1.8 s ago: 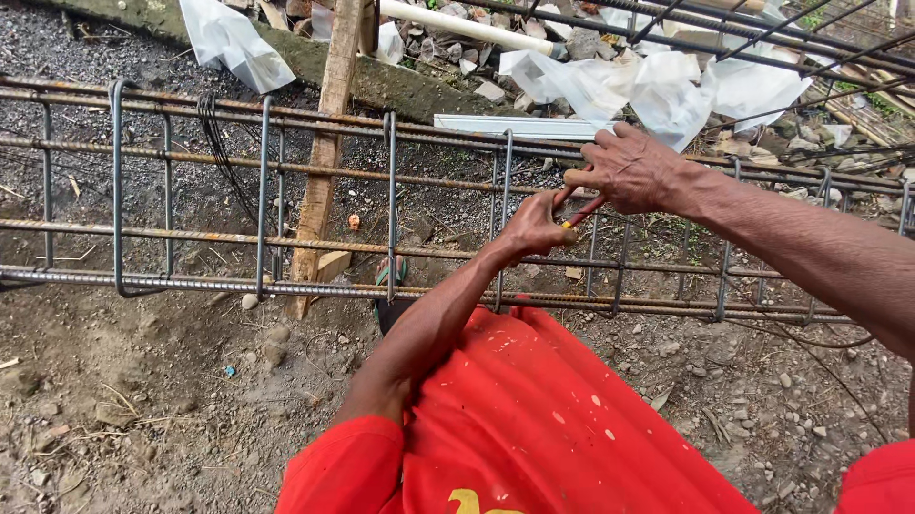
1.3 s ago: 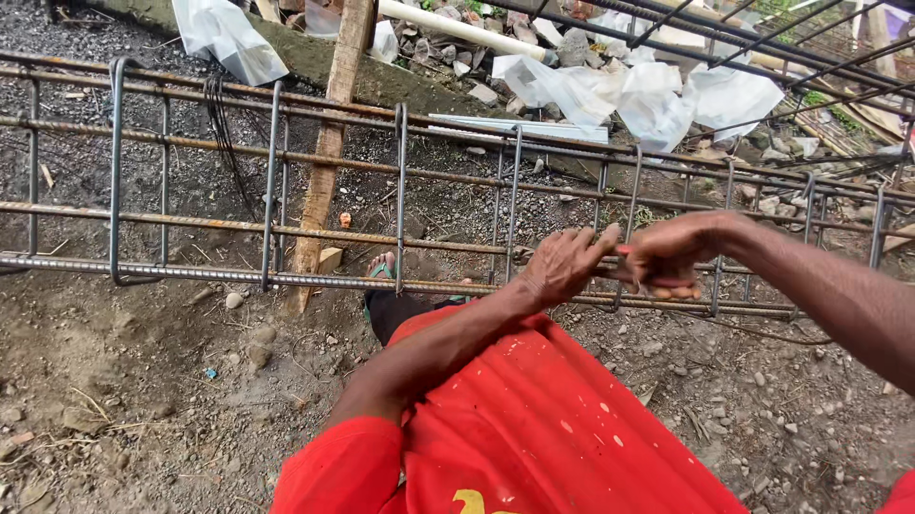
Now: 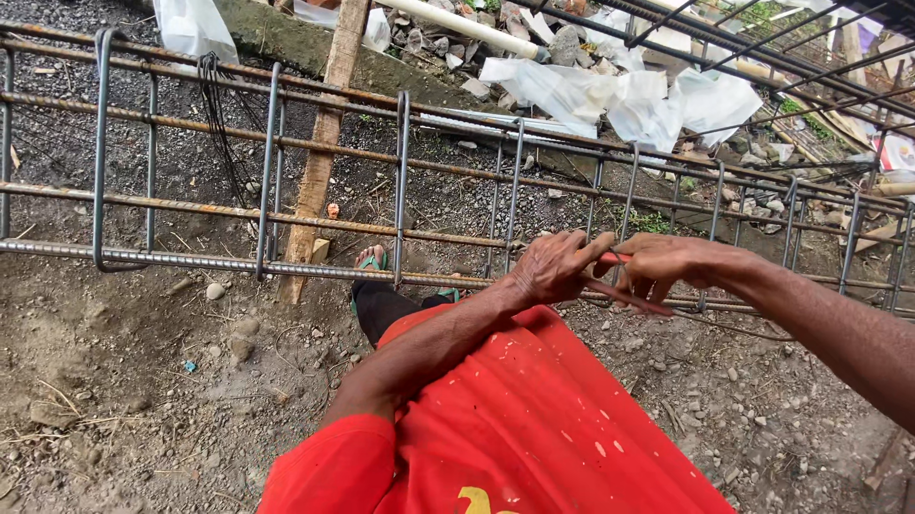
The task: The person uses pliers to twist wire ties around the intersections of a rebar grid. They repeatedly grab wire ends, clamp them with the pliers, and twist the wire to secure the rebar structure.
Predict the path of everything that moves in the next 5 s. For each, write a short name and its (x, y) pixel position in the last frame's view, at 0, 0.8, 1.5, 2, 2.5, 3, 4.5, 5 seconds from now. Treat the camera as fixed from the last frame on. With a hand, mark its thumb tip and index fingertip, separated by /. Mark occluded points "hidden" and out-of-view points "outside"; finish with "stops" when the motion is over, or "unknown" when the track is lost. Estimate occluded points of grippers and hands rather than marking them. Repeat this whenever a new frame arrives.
red-handled pliers: (595, 273) (594, 236) (601, 240) (605, 246) (606, 264) (614, 319) (567, 354) (667, 291)
strand of thin black tie wire: hidden hidden hidden hidden hidden hidden (565, 338) (538, 341)
left hand: (587, 273)/(614, 237) (591, 251)/(599, 224) (589, 252)/(603, 225) (596, 251)/(596, 233) (603, 268)/(595, 256) (611, 338)/(607, 309) (554, 366)/(555, 359) (506, 326)/(510, 328)
right hand: (621, 288)/(606, 280) (635, 250)/(638, 220) (633, 252)/(619, 212) (626, 262)/(623, 224) (620, 273)/(627, 261) (620, 347)/(615, 321) (573, 363)/(550, 358) (642, 302)/(633, 263)

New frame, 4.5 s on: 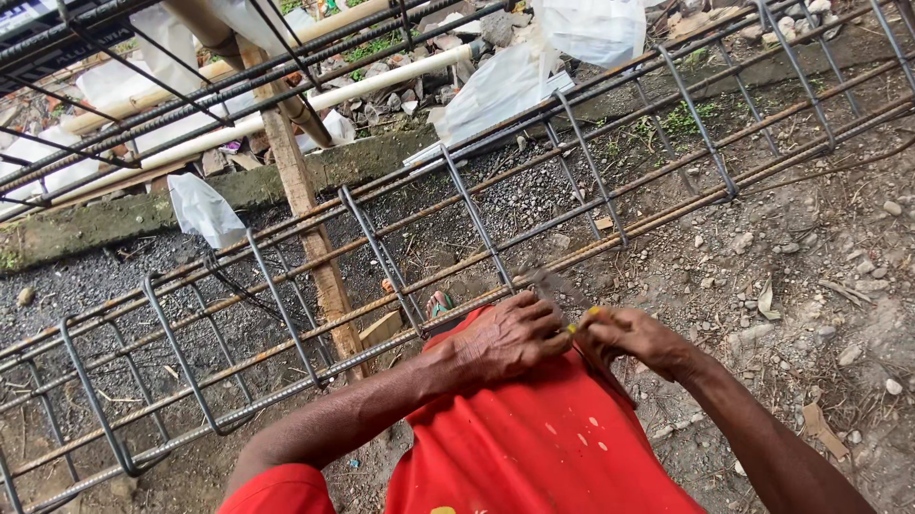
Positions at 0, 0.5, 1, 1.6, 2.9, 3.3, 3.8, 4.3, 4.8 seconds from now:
red-handled pliers: (580, 326) (599, 238) (485, 304) (566, 239) (513, 193) (483, 189) (490, 187) (506, 199) (523, 202)
strand of thin black tie wire: (560, 317) (518, 340) (439, 300) (461, 229) (440, 160) (436, 161) (432, 151) stops
left hand: (560, 348)/(564, 339) (484, 342)/(491, 341) (432, 304)/(439, 302) (438, 202)/(452, 232) (436, 153)/(439, 173) (436, 155)/(428, 173) (429, 144)/(431, 151) (430, 156)/(431, 172) (433, 146)/(440, 153)
right hand: (596, 328)/(579, 333) (577, 263)/(562, 228) (468, 303)/(472, 316) (532, 242)/(528, 250) (489, 172)/(488, 175) (464, 169)/(464, 170) (464, 168)/(463, 169) (481, 186)/(478, 187) (501, 182)/(498, 184)

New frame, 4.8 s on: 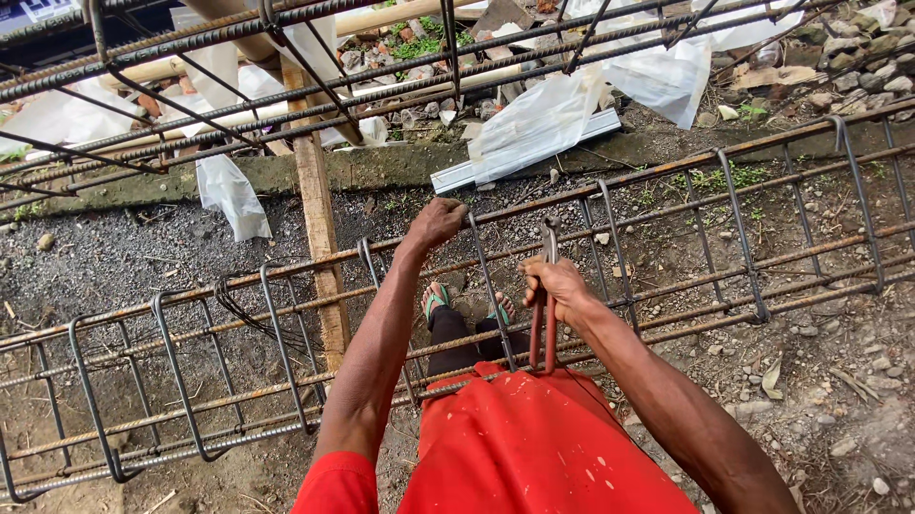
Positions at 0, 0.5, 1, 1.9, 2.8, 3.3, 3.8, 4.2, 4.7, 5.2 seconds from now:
red-handled pliers: (546, 293) (510, 268) (506, 263) (505, 250) (502, 249) (503, 249) (504, 267) (504, 264) (501, 254) (513, 249)
strand of thin black tie wire: (467, 213) (467, 187) (457, 170) (466, 234) (469, 236) (467, 214) (480, 198) (465, 202) (463, 224) (466, 246)
left hand: (465, 210)/(470, 214) (474, 199)/(476, 200) (459, 177)/(464, 180) (461, 236)/(466, 231) (465, 237)/(465, 240) (465, 218)/(466, 213) (455, 175)/(465, 182) (449, 184)/(460, 188) (451, 222)/(462, 223) (452, 240)/(460, 240)
right hand: (527, 269)/(523, 265) (487, 243)/(487, 240) (483, 238)/(480, 235) (472, 217)/(482, 229) (463, 224)/(473, 235) (472, 220)/(481, 228) (483, 238)/(486, 245) (483, 238)/(482, 240) (481, 234)/(481, 231) (487, 226)/(490, 230)

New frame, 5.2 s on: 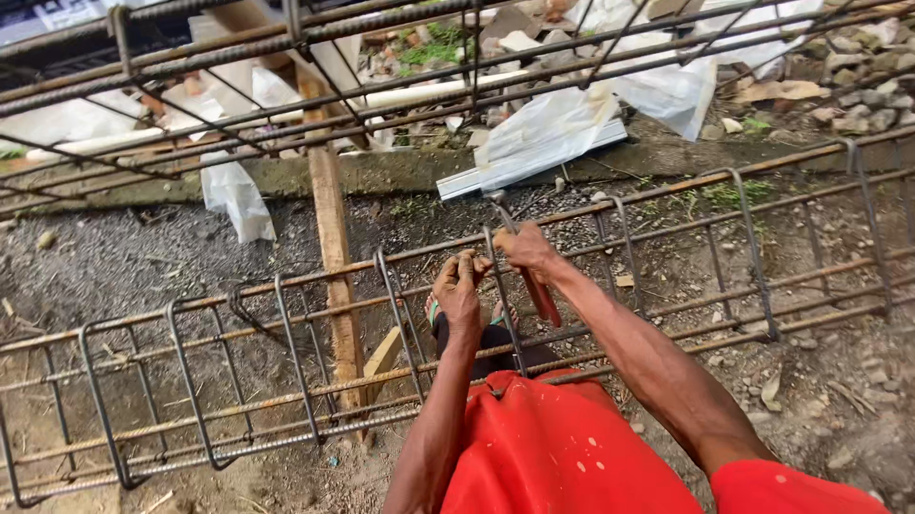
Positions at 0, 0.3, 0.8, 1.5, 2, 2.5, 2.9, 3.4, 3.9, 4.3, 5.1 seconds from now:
red-handled pliers: (525, 261) (525, 257) (526, 252) (522, 252) (511, 248) (511, 246) (509, 245) (505, 248) (530, 261) (526, 243) (489, 205)
strand of thin black tie wire: (482, 260) (480, 255) (480, 256) (484, 259) (483, 259) (486, 253) (482, 253) (486, 226) (483, 214) (485, 225) (482, 228)
left hand: (468, 254)/(476, 255) (449, 256)/(456, 252) (447, 256)/(455, 254) (461, 251)/(462, 253) (472, 253)/(477, 257) (490, 242)/(495, 248) (489, 254)/(495, 246) (474, 234)/(481, 223) (470, 211)/(478, 222) (482, 219)/(482, 222) (493, 236)/(489, 236)
right hand: (499, 239)/(502, 242) (488, 239)/(498, 244) (485, 242)/(497, 242) (486, 232)/(498, 240) (483, 240)/(493, 235) (485, 239)/(492, 249) (484, 238)/(486, 236) (482, 242)/(491, 241) (506, 244)/(505, 245) (497, 230)/(497, 233) (473, 218)/(480, 221)

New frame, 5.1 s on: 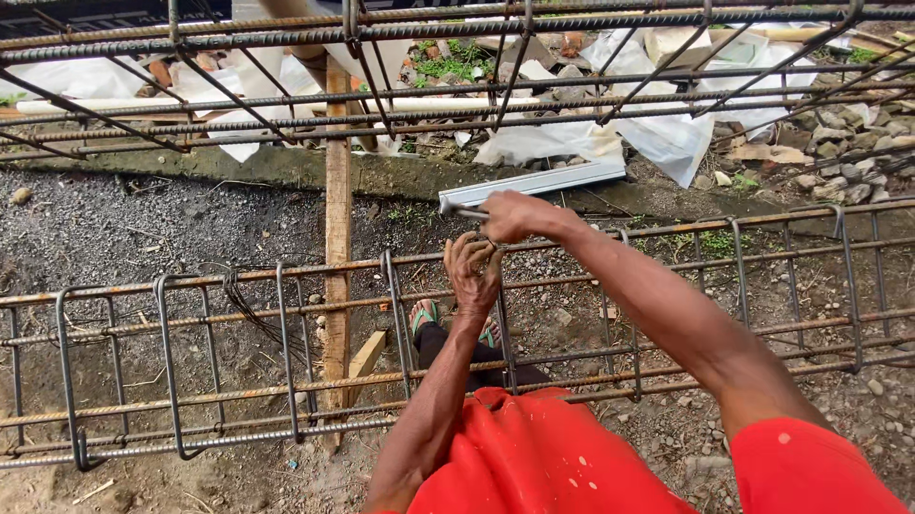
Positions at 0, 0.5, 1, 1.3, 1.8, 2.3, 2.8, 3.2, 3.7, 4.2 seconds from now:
red-handled pliers: (503, 221) (548, 274) (522, 208) (537, 207) (578, 285) (605, 220) (562, 196) (558, 203) (573, 252) (566, 238)
strand of thin black tie wire: (492, 243) (497, 245) (498, 239) (499, 228) (509, 217) (504, 218) (502, 220) (504, 225) hidden hidden
left hand: (501, 252)/(498, 251) (501, 250)/(498, 247) (510, 251)/(502, 246) (500, 234)/(498, 248) (498, 229)/(496, 238) (494, 226)/(496, 232) (489, 225)/(491, 227) (494, 229)/(500, 226) (557, 252)/(553, 237) (552, 257)/(547, 237)
right hand: (486, 231)/(492, 235) (524, 271)/(526, 279) (508, 220)/(509, 224) (508, 200)/(506, 203) (564, 303)/(520, 258) (628, 229)/(592, 227) (565, 214)/(554, 208) (561, 216)/(554, 213) (558, 268)/(563, 271) (580, 235)/(581, 222)

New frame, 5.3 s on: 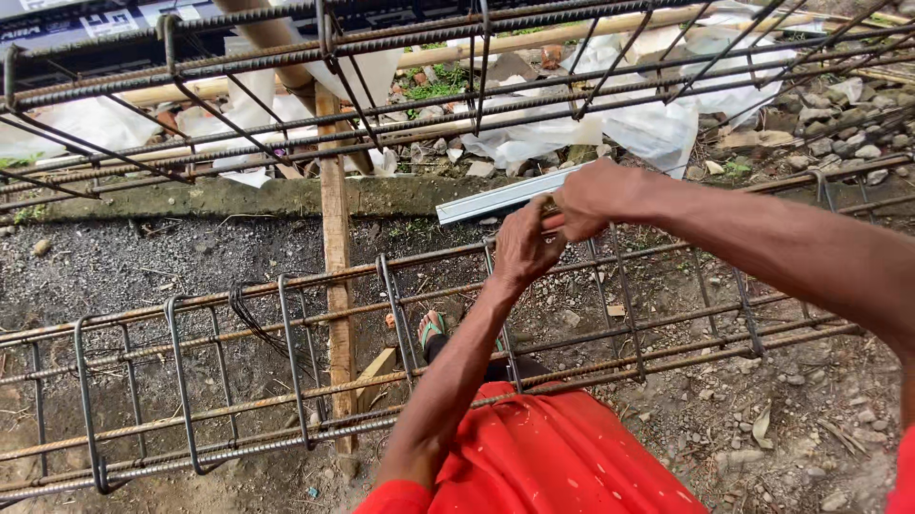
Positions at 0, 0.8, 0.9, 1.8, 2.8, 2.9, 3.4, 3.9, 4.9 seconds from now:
red-handled pliers: (559, 220) (566, 272) (565, 286) (577, 252) (573, 222) (573, 222) (566, 218) (572, 232) (556, 219)
left hand: (560, 235)/(550, 204) (548, 288)/(542, 277) (552, 295)/(544, 289) (574, 260)/(570, 252) (564, 237)/(560, 210) (568, 232)/(559, 205) (561, 223)/(554, 192) (555, 247)/(571, 215) (550, 250)/(550, 189)
right hand: (573, 230)/(581, 214) (571, 296)/(581, 308) (568, 307)/(577, 317) (585, 280)/(600, 256) (575, 226)/(578, 227) (575, 227)/(579, 222) (572, 222)/(574, 225) (582, 220)/(583, 235) (563, 187)/(574, 184)

